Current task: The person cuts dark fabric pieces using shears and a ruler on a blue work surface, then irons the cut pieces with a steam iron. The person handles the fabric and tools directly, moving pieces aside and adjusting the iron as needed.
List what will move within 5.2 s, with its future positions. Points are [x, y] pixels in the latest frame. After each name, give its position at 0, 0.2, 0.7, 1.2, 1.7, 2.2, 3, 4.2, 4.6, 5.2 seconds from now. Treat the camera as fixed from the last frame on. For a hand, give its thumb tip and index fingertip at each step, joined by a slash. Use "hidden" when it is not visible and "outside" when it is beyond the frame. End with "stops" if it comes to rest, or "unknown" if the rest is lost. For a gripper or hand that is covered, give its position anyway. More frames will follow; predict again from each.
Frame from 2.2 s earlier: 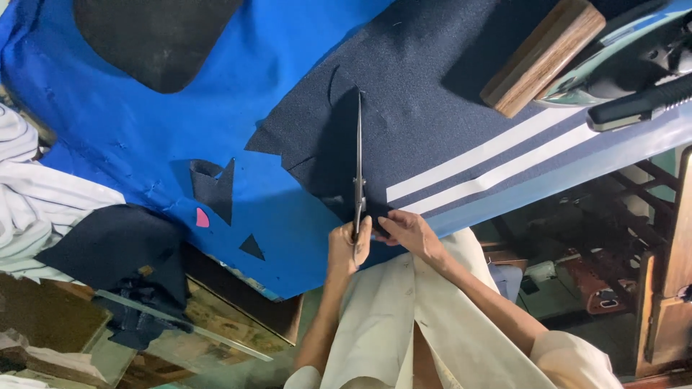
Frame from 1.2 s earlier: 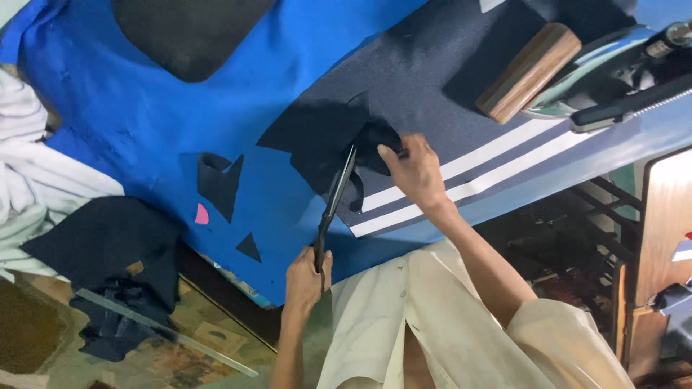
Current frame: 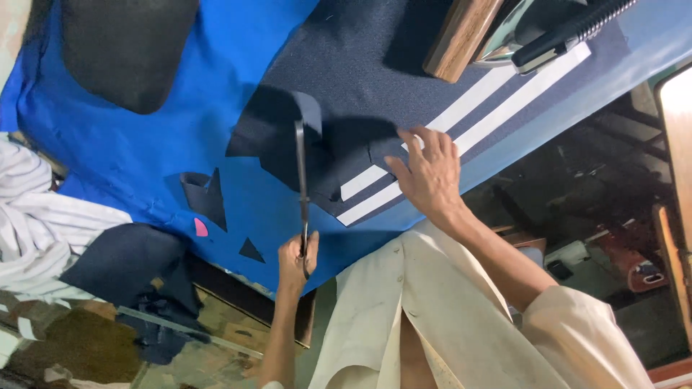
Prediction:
large metal tailor's shears: [304, 201] [310, 222] [354, 228] [373, 218] [395, 229] [401, 230] [409, 230] [441, 224] [436, 221] [333, 215]
short navy fabric strip: [389, 151] [388, 141] [470, 147] [473, 149] [480, 151] [490, 154] [522, 140] [492, 141] [513, 131] outside
left hand: [313, 232]/[307, 256] [320, 253]/[318, 278] [360, 259]/[351, 284] [380, 249]/[365, 270] [395, 260]/[394, 271] [401, 261]/[401, 275] [380, 268]/[384, 286] [422, 276]/[433, 296] [433, 267]/[426, 291] unknown
right hand: [391, 156]/[400, 135] [375, 159]/[379, 134] [492, 152]/[489, 161] [494, 155]/[489, 167] [498, 154]/[491, 171] [504, 158]/[499, 168] [535, 143]/[528, 157] [499, 147]/[485, 121] [517, 133]/[506, 126] outside

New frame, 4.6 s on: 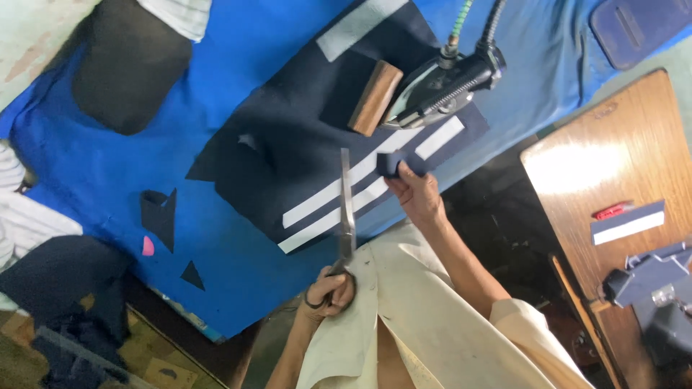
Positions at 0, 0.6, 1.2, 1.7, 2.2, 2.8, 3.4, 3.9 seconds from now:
large metal tailor's shears: [347, 236] [267, 235] [206, 235] [212, 231] stops
steam iron with black handle: [438, 91] [438, 91] [438, 91] [428, 83] [440, 79] [496, 25] [660, 11] [650, 7]
wooden block: [375, 98] [375, 98] [375, 98] [375, 98] [368, 90] [398, 98] [395, 112] [264, 131]
short navy fabric strip: [398, 164] [641, 221] hidden hidden hidden hidden hidden hidden
right hand: [401, 166]/[396, 162] [654, 225]/[650, 223] [440, 155]/[442, 151] [422, 114]/[420, 83] [426, 118]/[438, 99] [478, 57]/[488, 41] outside/[667, 6] outside

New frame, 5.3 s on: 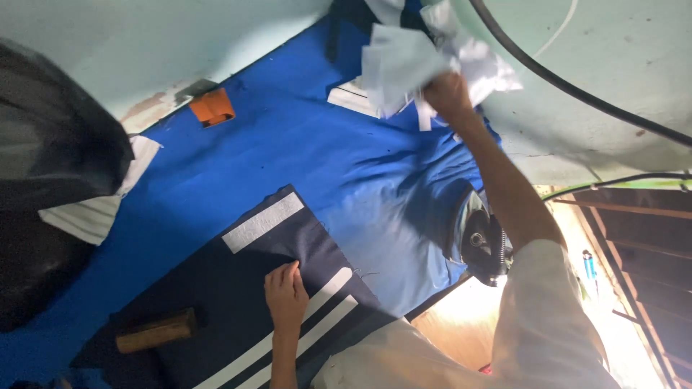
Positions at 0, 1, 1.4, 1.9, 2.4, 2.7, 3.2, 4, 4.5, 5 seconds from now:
steam iron with black handle: [483, 238] [483, 238] [483, 238] [483, 238] [472, 237] [345, 263] [272, 271] [288, 264] [287, 268] [264, 277]
crumpled white cloth: [432, 63] [278, 199] stops
small white interfacing piece: hidden hidden [421, 193] [317, 304] [278, 348] [283, 345] [270, 361] [262, 360] [266, 344] [267, 344]
left hand: [296, 272]/[297, 262] [275, 312]/[273, 303] [321, 309]/[317, 296] [322, 312]/[324, 304] [273, 362]/[272, 352] [273, 364]/[272, 354] [264, 378]/[263, 370] [258, 374]/[263, 369] [253, 371]/[250, 365] outside
right hand: [424, 79]/[426, 70] [429, 110]/[428, 110] [419, 191]/[436, 187] [400, 263]/[408, 255] [468, 218]/[480, 232] [334, 290]/[354, 262] [277, 297]/[285, 280] [282, 290]/[298, 270] [288, 286]/[299, 266] [274, 294]/[282, 279]

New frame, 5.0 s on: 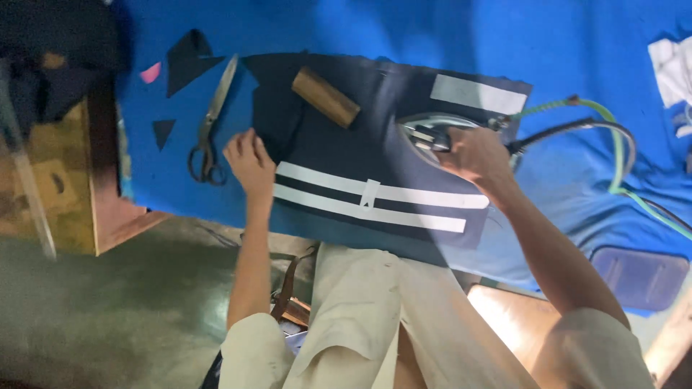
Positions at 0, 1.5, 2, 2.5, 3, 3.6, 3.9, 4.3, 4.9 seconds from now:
steam iron with black handle: [454, 140] [409, 129] [371, 120] [500, 164] [458, 144] [423, 133] [508, 165] [475, 149] [457, 150]
wooden block: [325, 97] [244, 94] [293, 176] [300, 171] [306, 163] [305, 163] [312, 158] [318, 146] [345, 125]
left hand: [256, 138]/[255, 131] [256, 106]/[222, 73] [302, 186]/[283, 162] [264, 104]/[258, 95] [325, 170]/[312, 143] [327, 165]/[314, 139] [332, 163]/[318, 136] [340, 151]/[330, 123] [365, 133]/[360, 104]
right hand: [441, 162]/[459, 156] [392, 149]/[411, 143] [352, 130]/[373, 132] [495, 180]/[510, 175] [447, 163]/[463, 155] [414, 152]/[423, 148] [510, 177]/[518, 173] [467, 165]/[480, 157] [454, 173]/[466, 169]

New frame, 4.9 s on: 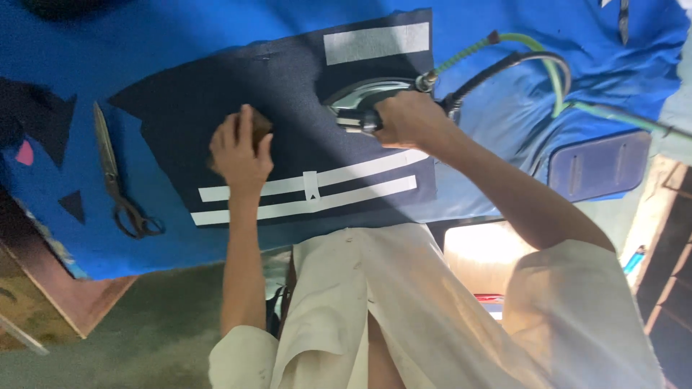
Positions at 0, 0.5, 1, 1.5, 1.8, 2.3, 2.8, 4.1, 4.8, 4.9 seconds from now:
steam iron with black handle: [381, 108] [446, 117] [519, 116] [530, 113] [534, 118] stops
wooden block: [249, 130] [350, 114] [411, 117] [261, 93] stops
small white interfacing piece: [311, 186] [311, 186] [311, 186] [311, 186] [311, 191] [362, 185] [414, 157] [411, 157] [417, 157] [418, 157]
left hand: [270, 133]/[249, 106] [382, 125]/[387, 95] [446, 128]/[467, 108] [314, 172]/[301, 157] [326, 187]/[316, 173] [352, 187]/[346, 175] [413, 163]/[415, 159] [412, 181]/[421, 164] stops
right hand: [379, 139]/[391, 130] [450, 136]/[466, 137] [534, 96]/[539, 112] [555, 86]/[607, 73] [431, 192]/[434, 187] [390, 204]/[387, 185] [432, 187]/[438, 171] [599, 156]/[599, 146] [559, 105]/[560, 95] [551, 102]/[554, 94]

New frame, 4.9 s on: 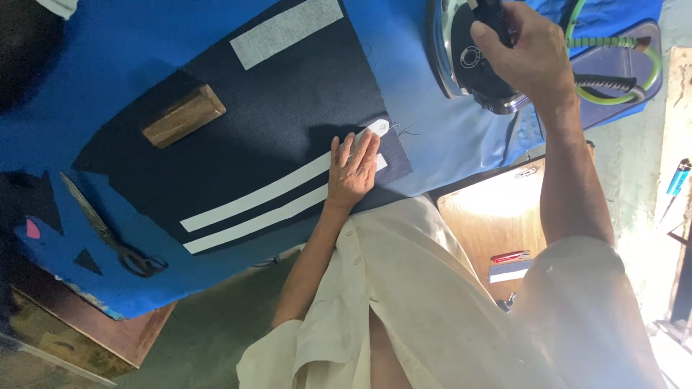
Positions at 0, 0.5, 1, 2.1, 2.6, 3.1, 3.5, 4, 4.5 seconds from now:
steam iron with black handle: [476, 52] [461, 93] [469, 140] [443, 135] [441, 139] [435, 138] [430, 133] stops
left hand: [372, 154]/[376, 138] [373, 155]/[376, 139] [374, 156]/[380, 139] [373, 155]/[379, 136] [374, 155]/[380, 137] [373, 153]/[378, 136] [373, 151]/[380, 134] [352, 153]/[358, 137] [349, 159]/[358, 140]
right hand: [478, 27]/[487, 14] [442, 90]/[455, 81] [437, 152]/[471, 148] [418, 158]/[449, 150] [427, 165]/[449, 150] [423, 164]/[441, 150] [420, 158]/[435, 142] [428, 152]/[438, 144] [426, 153]/[434, 141]

